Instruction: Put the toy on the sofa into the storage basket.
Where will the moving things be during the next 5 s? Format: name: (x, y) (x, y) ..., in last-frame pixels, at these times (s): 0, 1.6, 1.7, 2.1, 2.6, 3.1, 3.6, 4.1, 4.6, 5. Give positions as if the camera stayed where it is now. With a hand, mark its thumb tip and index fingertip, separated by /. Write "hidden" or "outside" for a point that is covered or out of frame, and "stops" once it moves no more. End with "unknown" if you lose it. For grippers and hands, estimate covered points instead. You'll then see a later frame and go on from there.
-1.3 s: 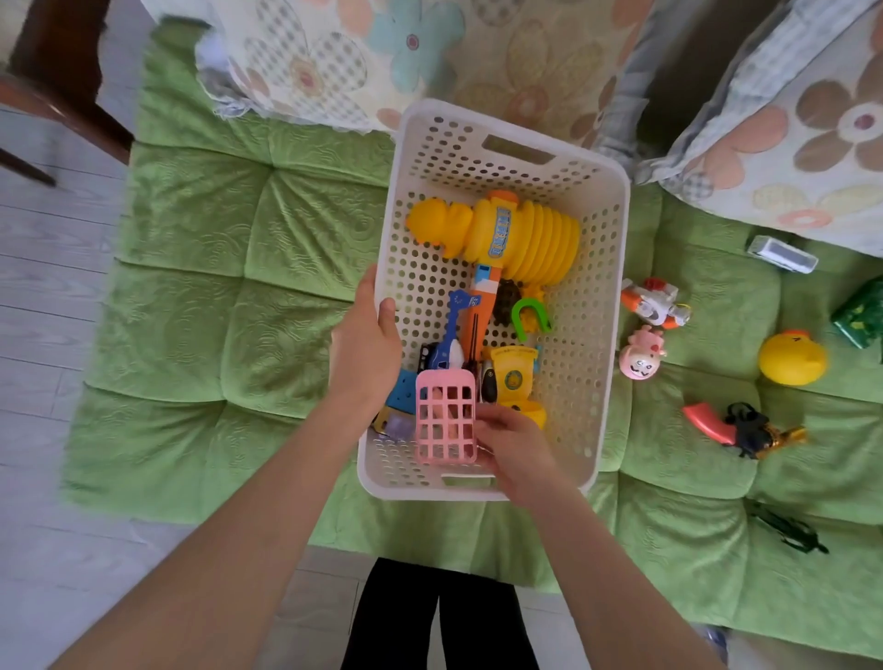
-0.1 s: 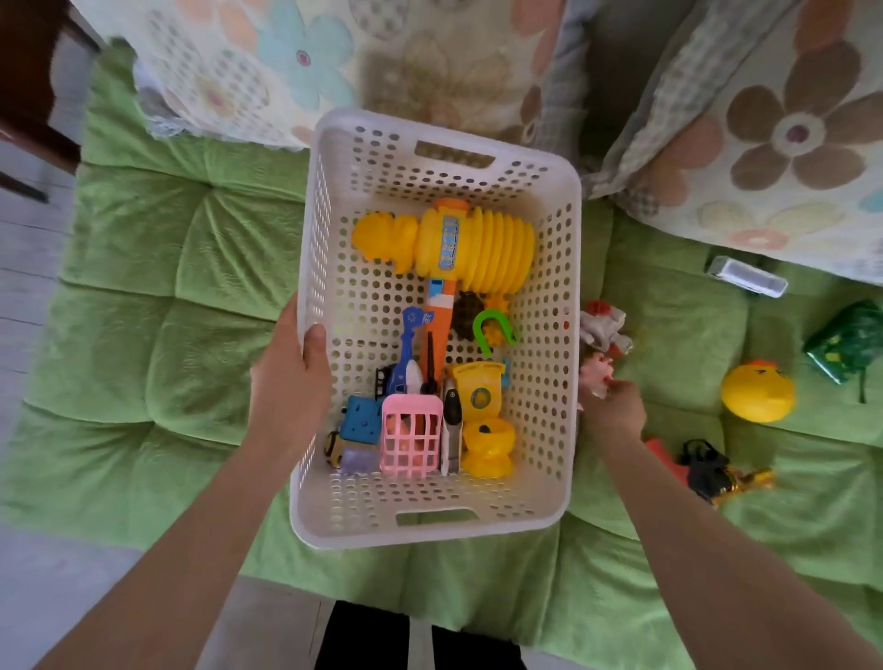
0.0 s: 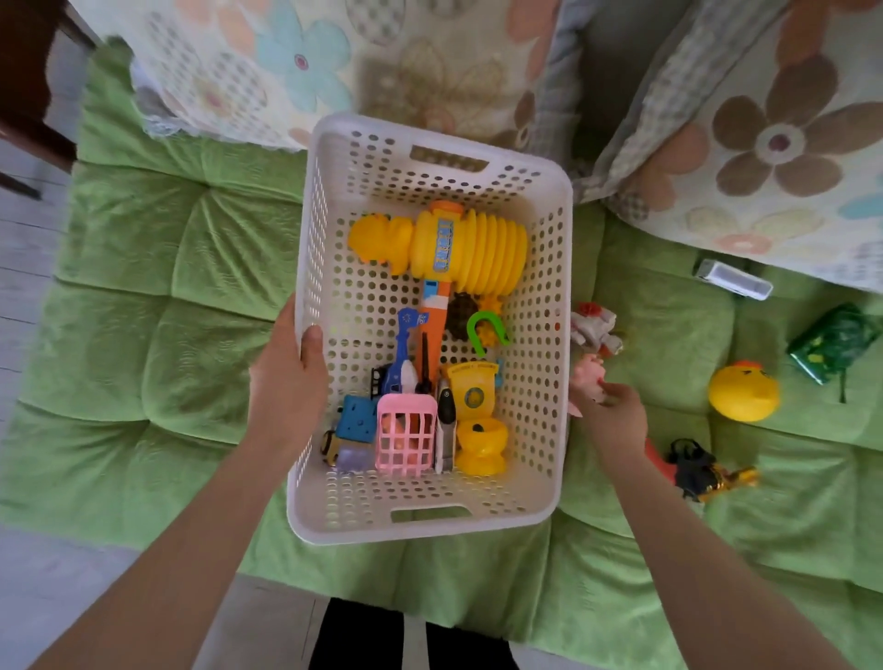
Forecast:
white perforated storage basket: (430, 329) (431, 331) (430, 327) (433, 324) (434, 331) (433, 332) (430, 328) (427, 329) (439, 338) (536, 402)
pink pig toy with yellow handle: (588, 376) (502, 393) (499, 388) (499, 388) (499, 388) (499, 388) (497, 392) (501, 393) (573, 467) (573, 467)
white and orange ring toy: (595, 329) (595, 329) (595, 329) (583, 377) (622, 367) (471, 413) (498, 509) stops
left hand: (310, 322)/(297, 291) (314, 328)/(304, 297) (314, 329)/(304, 298) (311, 329)/(307, 300) (315, 330)/(302, 296) (314, 332)/(296, 293) (313, 331)/(291, 292) (314, 331)/(293, 292) (324, 336)/(312, 298) (428, 373)/(419, 340)
right hand: (571, 384)/(601, 384) (627, 399)/(620, 405) (602, 403)/(596, 419) (566, 368)/(563, 375) (615, 383)/(615, 380) (478, 409)/(470, 389) (478, 428)/(479, 423) (485, 465)/(487, 489) (560, 432)/(550, 427) (644, 510)/(633, 502)

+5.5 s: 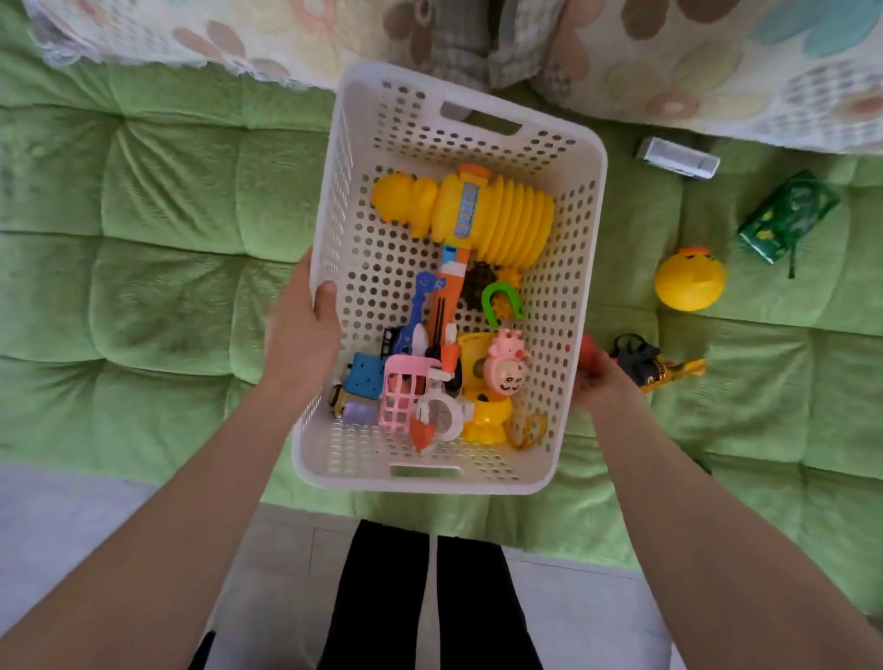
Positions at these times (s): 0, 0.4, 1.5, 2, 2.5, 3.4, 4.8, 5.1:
white perforated storage basket: (451, 283) (446, 286) (440, 290) (527, 346) (562, 334) (553, 341) (530, 278) (526, 284)
black toy revolver with red grip: (636, 361) (668, 347) (374, 269) (449, 293) stops
dark green toy soldier: (696, 471) (696, 471) (696, 471) (696, 471) (668, 459) (546, 355) (473, 354) (473, 354)
yellow rubber duck: (690, 279) (690, 279) (690, 279) (690, 279) (690, 279) (690, 279) (701, 261) (569, 246)
left hand: (325, 279)/(322, 247) (324, 279)/(325, 248) (330, 289)/(330, 244) (410, 323)/(416, 289) (444, 331)/(441, 282) (445, 317)/(441, 278) (428, 292)/(417, 255) (423, 284)/(413, 258)
right hand: (582, 346)/(569, 345) (624, 348)/(619, 352) (386, 316)/(389, 283) (684, 407)/(676, 417) (678, 461)/(665, 461) (520, 387)/(524, 400) (717, 248)/(721, 271) (629, 289)/(630, 273)

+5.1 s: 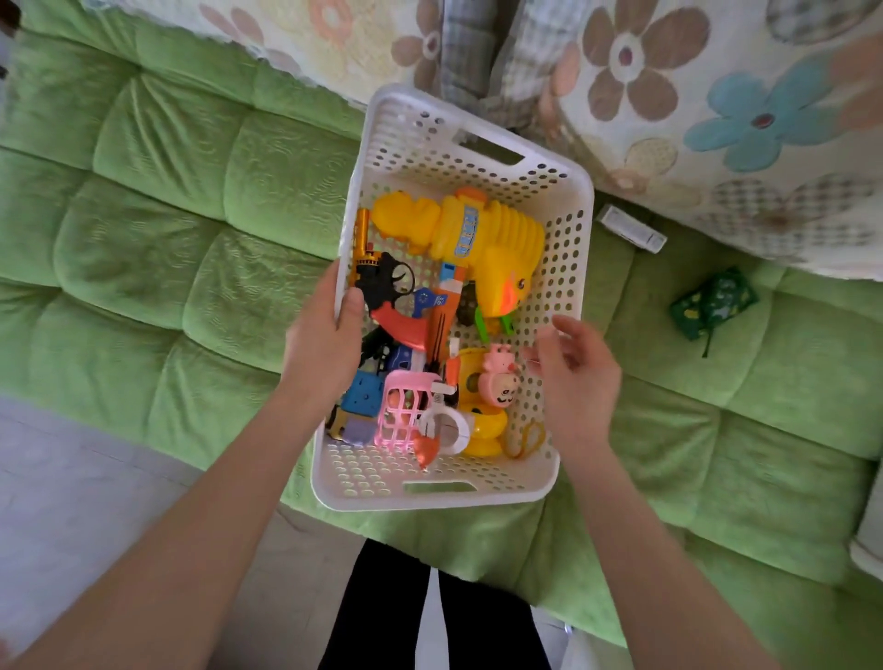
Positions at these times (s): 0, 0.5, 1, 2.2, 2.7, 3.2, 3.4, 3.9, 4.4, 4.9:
white perforated storage basket: (453, 304) (442, 300) (440, 298) (479, 322) (473, 315) (481, 323) (478, 322) (482, 326) (500, 318) (508, 314)
yellow rubber duck: (502, 280) (483, 312) (499, 302) (510, 314) stops
silver and white harmonica: (632, 228) (632, 228) (632, 228) (632, 228) (623, 232) (599, 302) (575, 350) (558, 327) stops
left hand: (356, 282)/(358, 258) (346, 283)/(344, 247) (342, 284)/(340, 249) (370, 326)/(354, 299) (364, 327)/(355, 295) (373, 332)/(353, 288) (370, 334)/(349, 291) (370, 338)/(352, 288) (397, 332)/(370, 284) (407, 332)/(386, 284)
right hand: (545, 330)/(548, 316) (489, 296)/(504, 316) (477, 308)/(527, 291) (623, 250)/(634, 258) (609, 239)/(627, 235) (606, 292)/(599, 287) (562, 341)/(580, 330) (660, 335)/(658, 326) (678, 333)/(678, 337) (704, 322)/(700, 312)

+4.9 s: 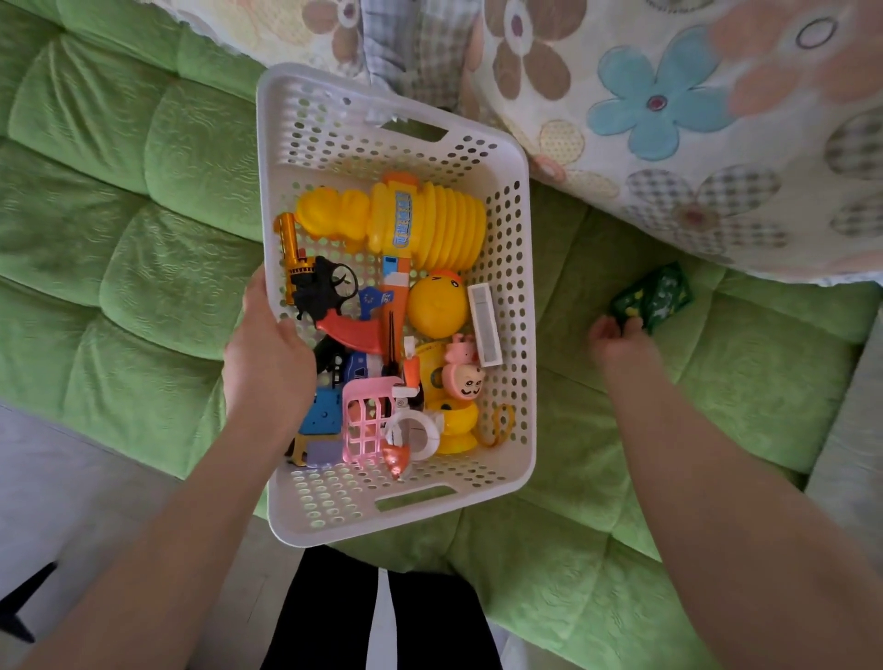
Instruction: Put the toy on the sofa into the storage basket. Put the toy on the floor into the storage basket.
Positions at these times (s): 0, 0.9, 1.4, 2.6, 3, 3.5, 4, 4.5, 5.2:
white perforated storage basket: (400, 304) (386, 315) (362, 312) (360, 308) (362, 317) (358, 317) (234, 315) outside outside
green camouflage toy tank: (651, 298) (453, 335) (278, 415) (258, 412) (225, 414) stops
left hand: (278, 319)/(262, 267) (270, 316)/(241, 264) (252, 297)/(247, 269) (251, 328)/(237, 280) (252, 343)/(242, 283) (227, 338)/(228, 291) (33, 321)/(42, 279) outside outside
right hand: (631, 322)/(628, 311) (460, 373)/(440, 366) (324, 437)/(331, 435) (287, 428)/(317, 393) (414, 346)/(421, 341) (490, 364)/(489, 365) (450, 347)/(437, 336) outside outside

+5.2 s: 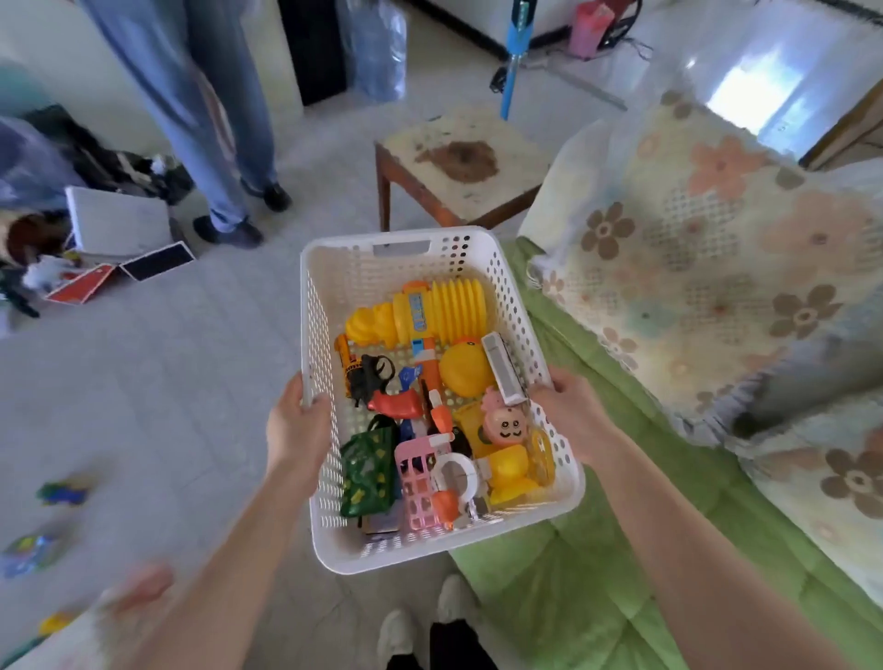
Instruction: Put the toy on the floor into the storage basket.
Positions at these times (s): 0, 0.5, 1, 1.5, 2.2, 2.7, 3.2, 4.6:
white perforated storage basket: (433, 398) (252, 327) outside outside outside outside outside (133, 537)
left hand: (319, 400)/(316, 368) (114, 385)/(100, 374) outside outside outside outside outside (170, 566)/(178, 574)
right hand: (534, 390)/(518, 380) (337, 275)/(325, 268) (90, 238)/(72, 237) outside outside outside outside (46, 567)/(54, 567)

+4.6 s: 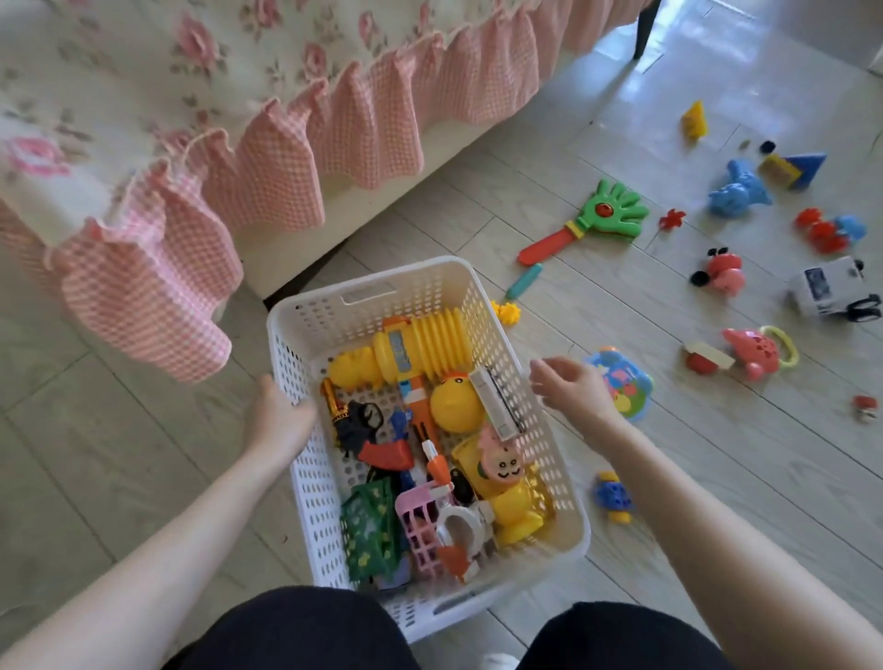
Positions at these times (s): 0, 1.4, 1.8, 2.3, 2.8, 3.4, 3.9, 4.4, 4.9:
small yellow gear toy: (506, 314) (480, 308) (467, 452) (472, 471) (472, 471) (472, 471) (472, 471) (472, 471) hidden
blue cartoon toy drum: (620, 383) (620, 383) (620, 383) (611, 376) (608, 380) (609, 380) (596, 358) (430, 325) (371, 429)
left hand: (302, 398)/(286, 387) (289, 357)/(277, 331) (295, 393)/(272, 364) (294, 405)/(281, 382) (295, 402)/(286, 384) (294, 404)/(283, 382) (293, 404)/(288, 386) (302, 398)/(290, 382) (301, 403)/(301, 379)
right hand: (530, 362)/(522, 367) (466, 308)/(489, 329) (448, 470)/(483, 472) (577, 399)/(603, 384) (598, 417)/(597, 413) (578, 401)/(627, 393) (592, 387)/(596, 394) (439, 397)/(450, 363) (386, 469)/(388, 430)

